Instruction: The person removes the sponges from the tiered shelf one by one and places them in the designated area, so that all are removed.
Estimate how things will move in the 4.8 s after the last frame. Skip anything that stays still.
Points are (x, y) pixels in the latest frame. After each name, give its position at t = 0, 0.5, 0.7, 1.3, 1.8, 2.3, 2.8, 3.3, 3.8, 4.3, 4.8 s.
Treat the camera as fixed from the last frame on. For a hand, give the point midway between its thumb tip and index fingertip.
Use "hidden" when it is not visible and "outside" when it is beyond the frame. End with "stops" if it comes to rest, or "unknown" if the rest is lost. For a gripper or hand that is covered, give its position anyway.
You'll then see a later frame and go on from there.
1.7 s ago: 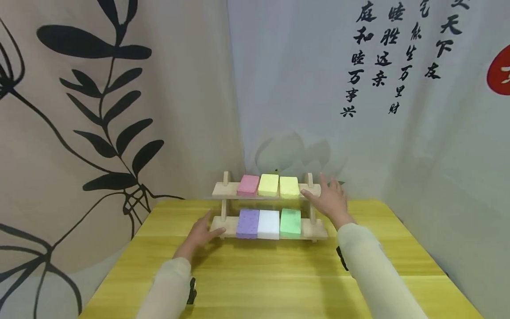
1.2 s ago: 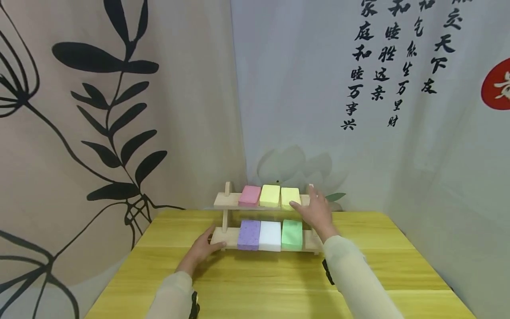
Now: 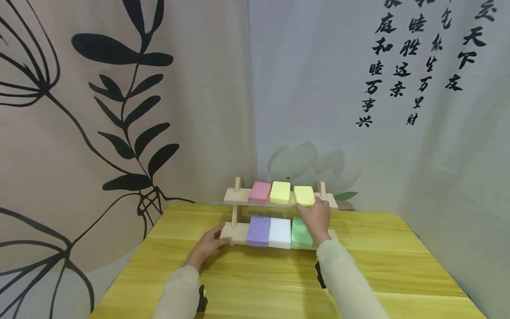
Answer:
yellow sponge: (304, 196) (329, 184) (348, 184) (363, 206) (357, 223) (351, 232) stops
right hand: (301, 200) (326, 191) (345, 190) (359, 211) (354, 229) (349, 238) (350, 239) (356, 233) (354, 213) (333, 195) (303, 188)

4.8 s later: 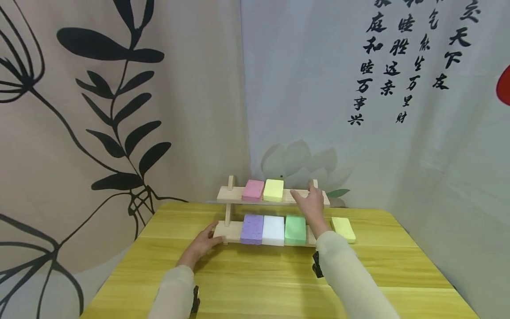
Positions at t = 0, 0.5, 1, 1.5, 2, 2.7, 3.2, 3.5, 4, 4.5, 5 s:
yellow sponge: (273, 190) (273, 190) (273, 189) (273, 189) (273, 189) (282, 191) (298, 189) (308, 189) (324, 185) (357, 188) (363, 202)
right hand: (296, 186) (280, 189) (274, 190) (270, 193) (267, 194) (278, 197) (296, 194) (305, 193) (322, 189) (352, 192) (362, 205)

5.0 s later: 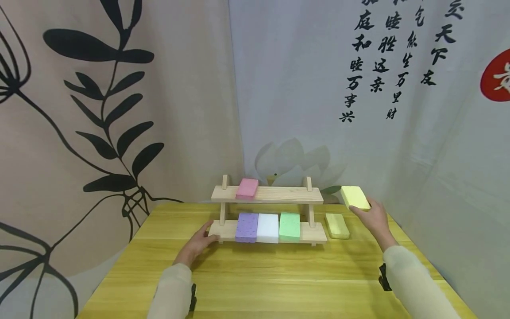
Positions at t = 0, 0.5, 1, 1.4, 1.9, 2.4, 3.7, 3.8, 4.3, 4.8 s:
yellow sponge: (355, 198) (361, 213) (361, 222) (359, 226) stops
right hand: (354, 201) (359, 216) (361, 225) (359, 228) (361, 224) (352, 206) (299, 183) (294, 183) (266, 187) (249, 188)

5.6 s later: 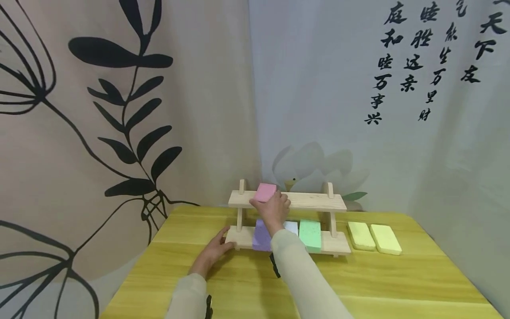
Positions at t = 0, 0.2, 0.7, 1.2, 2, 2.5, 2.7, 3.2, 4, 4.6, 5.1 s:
pink sponge: (265, 192) (266, 193) (269, 193) (279, 191) (318, 191) (352, 189) (366, 186) (392, 194) (416, 227) (420, 238) (417, 241)
right hand: (258, 197) (259, 197) (263, 200) (274, 197) (314, 196) (349, 192) (362, 189) (388, 196) (410, 228) (413, 240) unknown

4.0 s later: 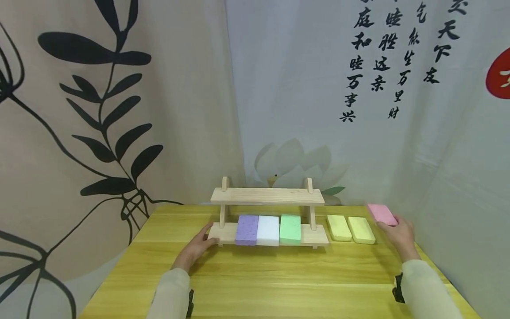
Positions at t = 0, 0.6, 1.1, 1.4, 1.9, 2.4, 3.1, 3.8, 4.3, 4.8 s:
pink sponge: (382, 216) (387, 226) (384, 229) stops
right hand: (381, 219) (384, 230) unknown

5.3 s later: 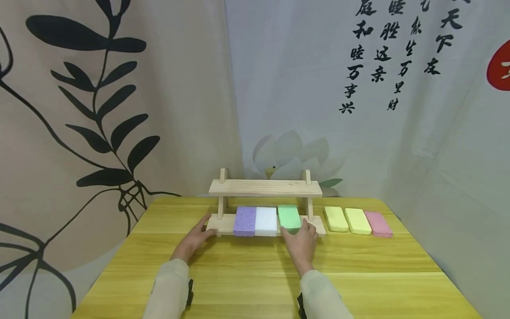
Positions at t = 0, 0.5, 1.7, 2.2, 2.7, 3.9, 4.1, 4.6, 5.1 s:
green sponge: (289, 218) (289, 218) (305, 223) (328, 226) (344, 235) (346, 244) stops
right hand: (288, 223) (285, 224) (305, 230) (328, 234) (344, 242) (345, 250) (345, 249) (345, 246) (339, 234)

